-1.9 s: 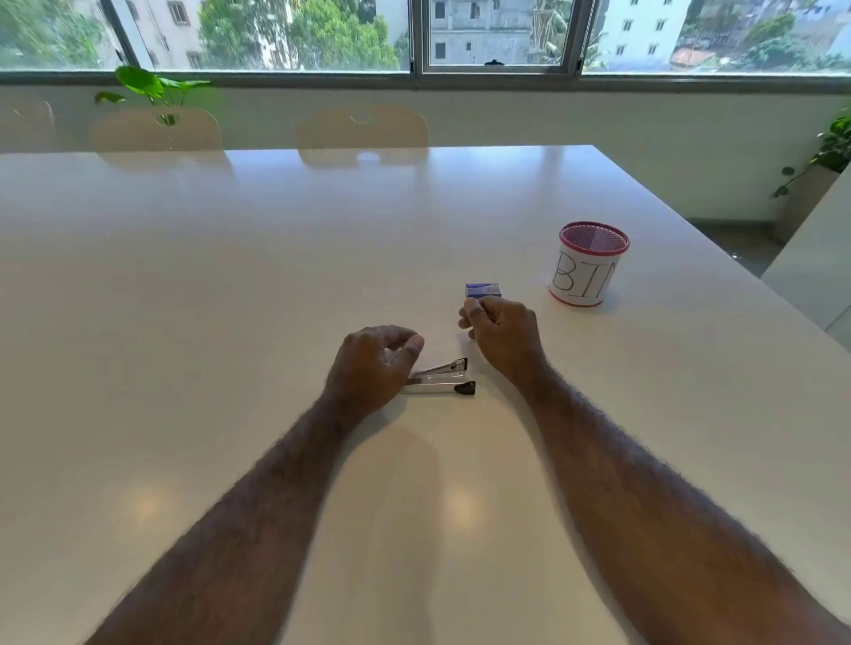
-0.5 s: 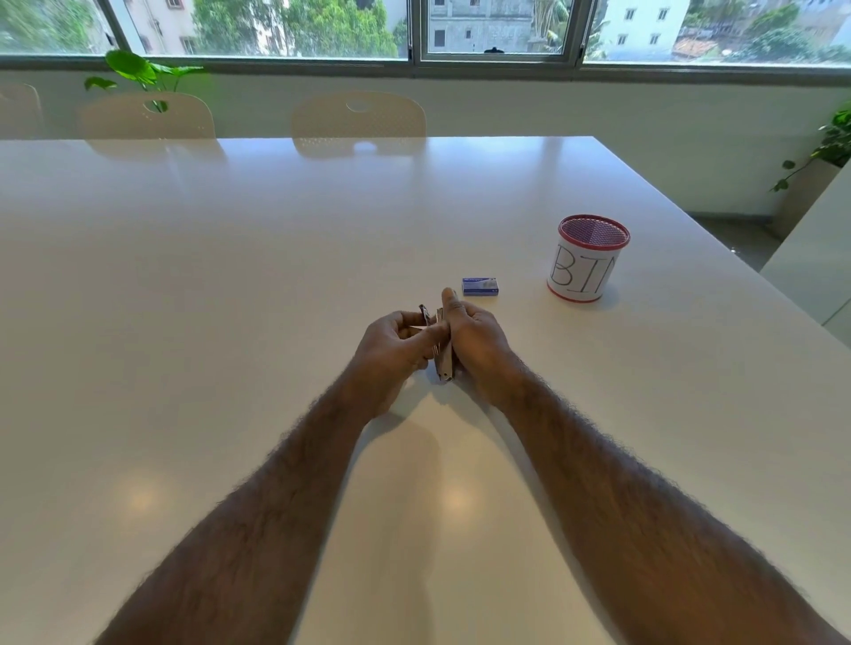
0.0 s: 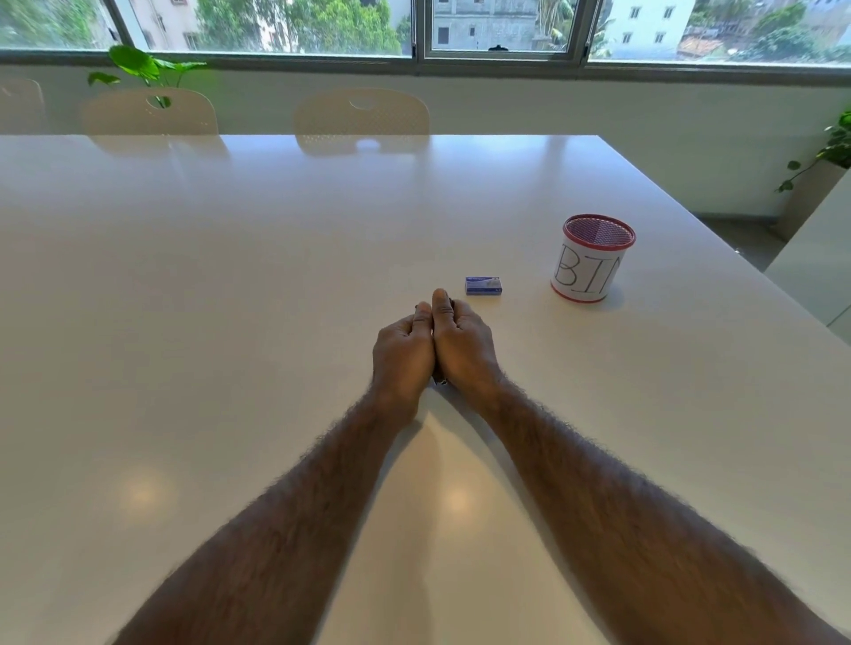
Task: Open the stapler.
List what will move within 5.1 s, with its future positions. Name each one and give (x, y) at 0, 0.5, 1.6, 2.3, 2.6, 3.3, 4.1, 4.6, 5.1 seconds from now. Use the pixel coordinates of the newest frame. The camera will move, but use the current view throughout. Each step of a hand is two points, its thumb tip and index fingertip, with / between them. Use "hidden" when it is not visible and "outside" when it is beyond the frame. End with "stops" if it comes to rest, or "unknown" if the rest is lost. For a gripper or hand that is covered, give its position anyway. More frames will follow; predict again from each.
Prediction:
silver metal stapler: (437, 348) (439, 354) (447, 350) (439, 341) (442, 338) (431, 348) (417, 333) (395, 326) (375, 355)
left hand: (424, 302)/(449, 315) (424, 304)/(428, 293) (420, 308)/(439, 328) (411, 300)/(430, 332) (413, 298)/(433, 325) (422, 304)/(441, 331) (407, 306)/(435, 309) (377, 290)/(412, 295) (345, 293)/(379, 300)
right hand: (441, 291)/(425, 313) (461, 290)/(414, 318) (448, 294)/(417, 339) (442, 284)/(415, 320) (448, 281)/(416, 318) (440, 293)/(411, 326) (440, 283)/(428, 307) (413, 285)/(419, 300) (376, 366)/(400, 379)

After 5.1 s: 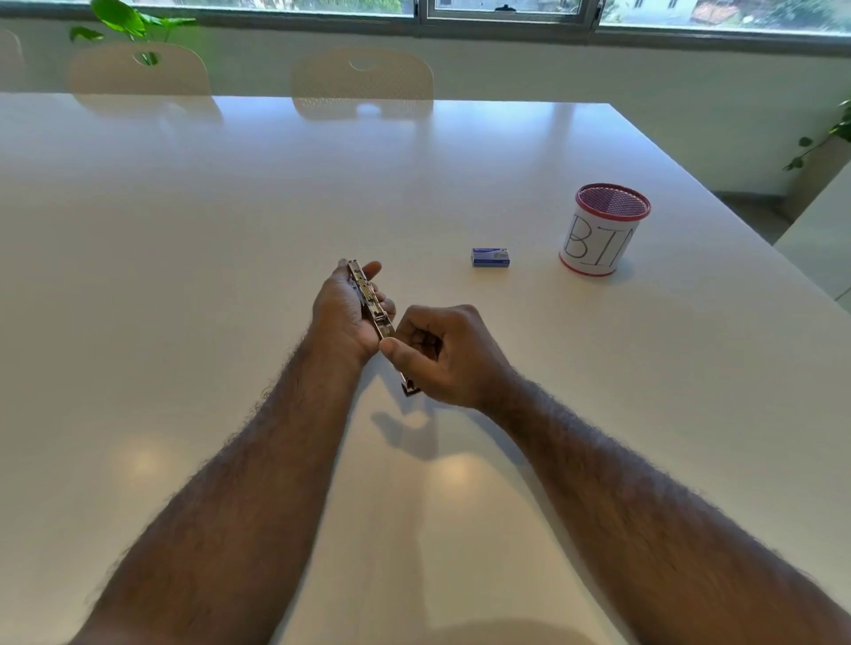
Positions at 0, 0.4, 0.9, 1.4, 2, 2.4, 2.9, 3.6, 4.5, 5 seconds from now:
silver metal stapler: (382, 324) (416, 347) (410, 349) (405, 350) (400, 357) (400, 358) (407, 358) (410, 351) (415, 277) (417, 297)
left hand: (349, 262)/(384, 269) (402, 272)/(436, 285) (401, 275)/(427, 286) (402, 275)/(427, 293) (425, 298)/(436, 304) (424, 299)/(428, 311) (429, 284)/(429, 315) (448, 284)/(425, 301) (352, 235)/(353, 231) (366, 295)/(372, 286)
right hand: (384, 335)/(408, 348) (414, 292)/(418, 281) (414, 298)/(410, 296) (426, 297)/(420, 300) (429, 300)/(423, 287) (426, 313)/(418, 297) (439, 334)/(429, 318) (426, 342)/(416, 345) (454, 286)/(451, 282) (463, 300)/(458, 289)

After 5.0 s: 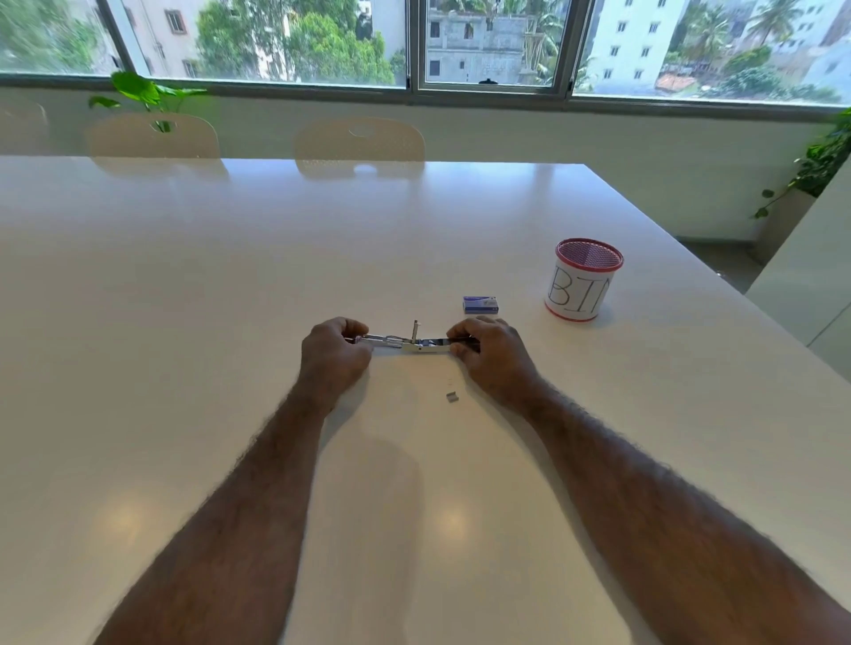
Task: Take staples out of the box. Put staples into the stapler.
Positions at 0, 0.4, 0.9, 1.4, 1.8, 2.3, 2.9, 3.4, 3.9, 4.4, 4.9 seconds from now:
small blue staple box: (480, 305) (480, 305) (480, 305) (480, 305) (480, 305) (480, 305) (480, 305) (480, 305) (503, 311) (505, 374) (490, 385)
left hand: (363, 342)/(369, 333) (366, 340)/(371, 327) (411, 377)/(423, 385) (457, 399)/(447, 391) (493, 369)/(485, 372) (583, 242)/(570, 240) (568, 231)/(563, 227) (480, 298)/(482, 277) (506, 315)/(502, 301) (506, 382)/(508, 364) (498, 391)/(498, 373)
right hand: (455, 346)/(450, 335) (457, 366)/(453, 363) (447, 377)/(444, 376) (456, 370)/(455, 368) (536, 292)/(535, 295) (608, 246)/(604, 247) (613, 234)/(614, 233) (523, 297)/(523, 294) (540, 325)/(539, 324) (532, 350)/(527, 346) (502, 368)/(513, 371)

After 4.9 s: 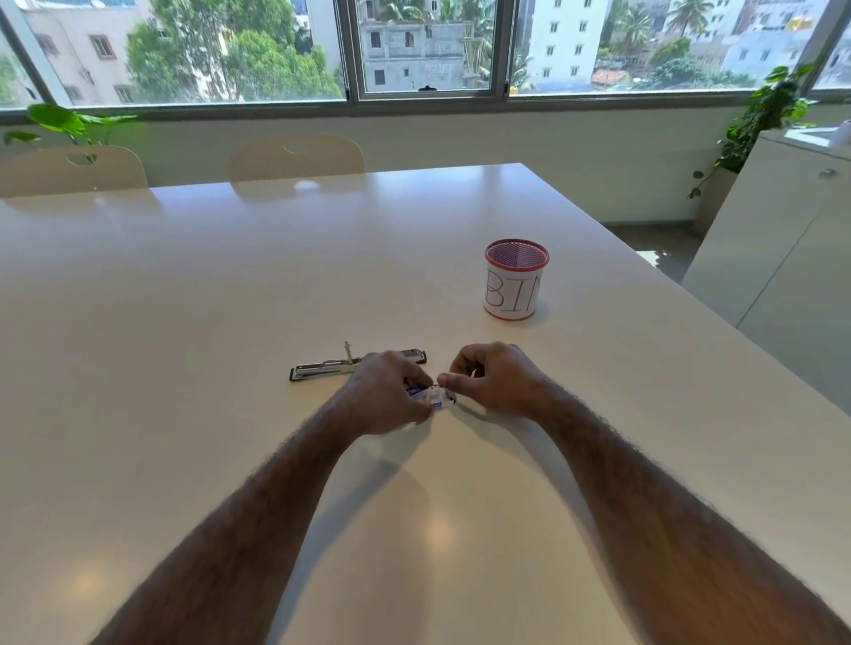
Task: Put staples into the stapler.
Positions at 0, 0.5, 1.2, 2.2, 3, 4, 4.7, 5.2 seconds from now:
left hand: (435, 403)/(436, 383) (433, 407)/(434, 381) (423, 410)/(422, 387) (423, 412)/(424, 389) (423, 411)/(424, 390) (423, 412)/(424, 390) (410, 418)/(410, 397) (410, 420)/(411, 398)
right hand: (439, 379)/(449, 380) (447, 389)/(449, 388) (436, 390)/(445, 392) (437, 392)/(440, 393) (431, 392)/(427, 386) (431, 394)/(424, 388) (436, 392)/(427, 391) (424, 395)/(416, 381)

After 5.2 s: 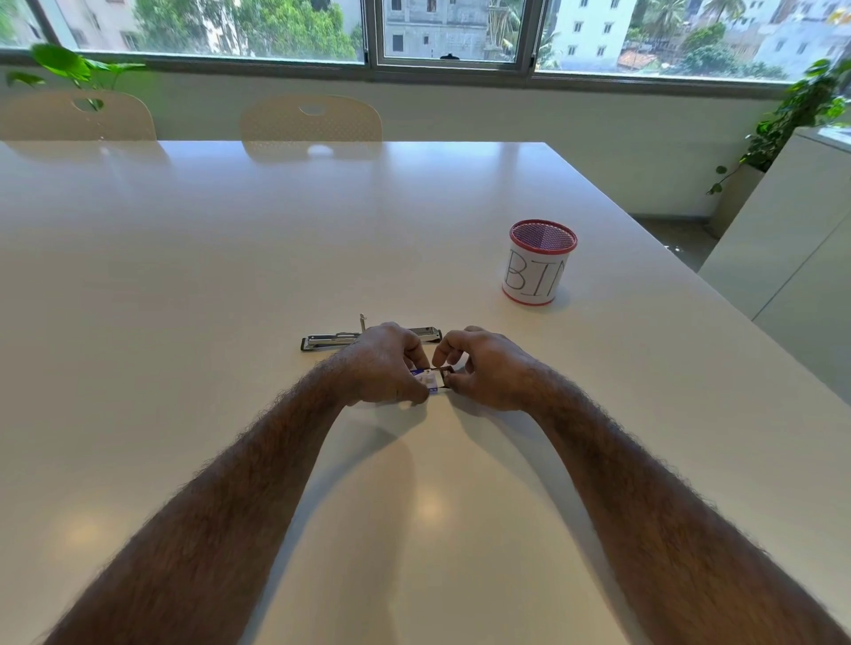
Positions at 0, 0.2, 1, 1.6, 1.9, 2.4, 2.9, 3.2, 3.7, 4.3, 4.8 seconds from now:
silver strip of staples: hidden hidden hidden (444, 359) (462, 343) (475, 382) hidden hidden hidden hidden hidden
right hand: (439, 375)/(432, 360) (438, 375)/(431, 361) (441, 385)/(440, 370) (438, 364)/(439, 353) (467, 336)/(452, 332) (472, 385)/(472, 379) (460, 393)/(461, 373) (461, 393)/(456, 372) (464, 396)/(460, 376) (461, 400)/(458, 379) (450, 384)/(459, 371)

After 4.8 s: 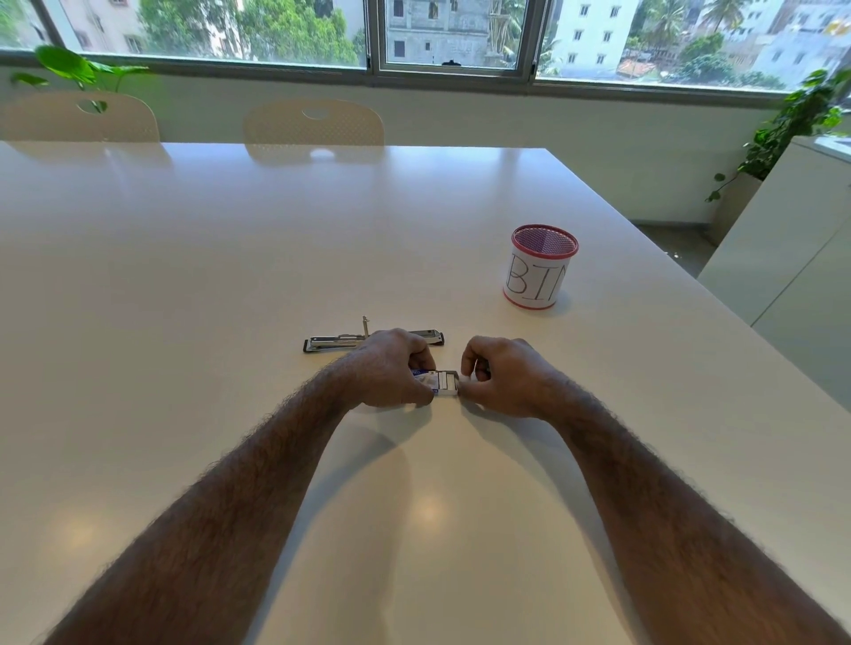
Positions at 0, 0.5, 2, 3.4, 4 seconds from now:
small blue staple box: (437, 383) (437, 382) (429, 380) (440, 297) (435, 292)
left hand: (433, 397)/(436, 373) (433, 397)/(436, 373) (437, 388)/(438, 368) (337, 346)/(330, 303) (334, 347)/(341, 335)
right hand: (452, 386)/(461, 374) (453, 390)/(455, 371) (435, 387)/(439, 369) (452, 305)/(462, 300) (464, 303)/(463, 286)

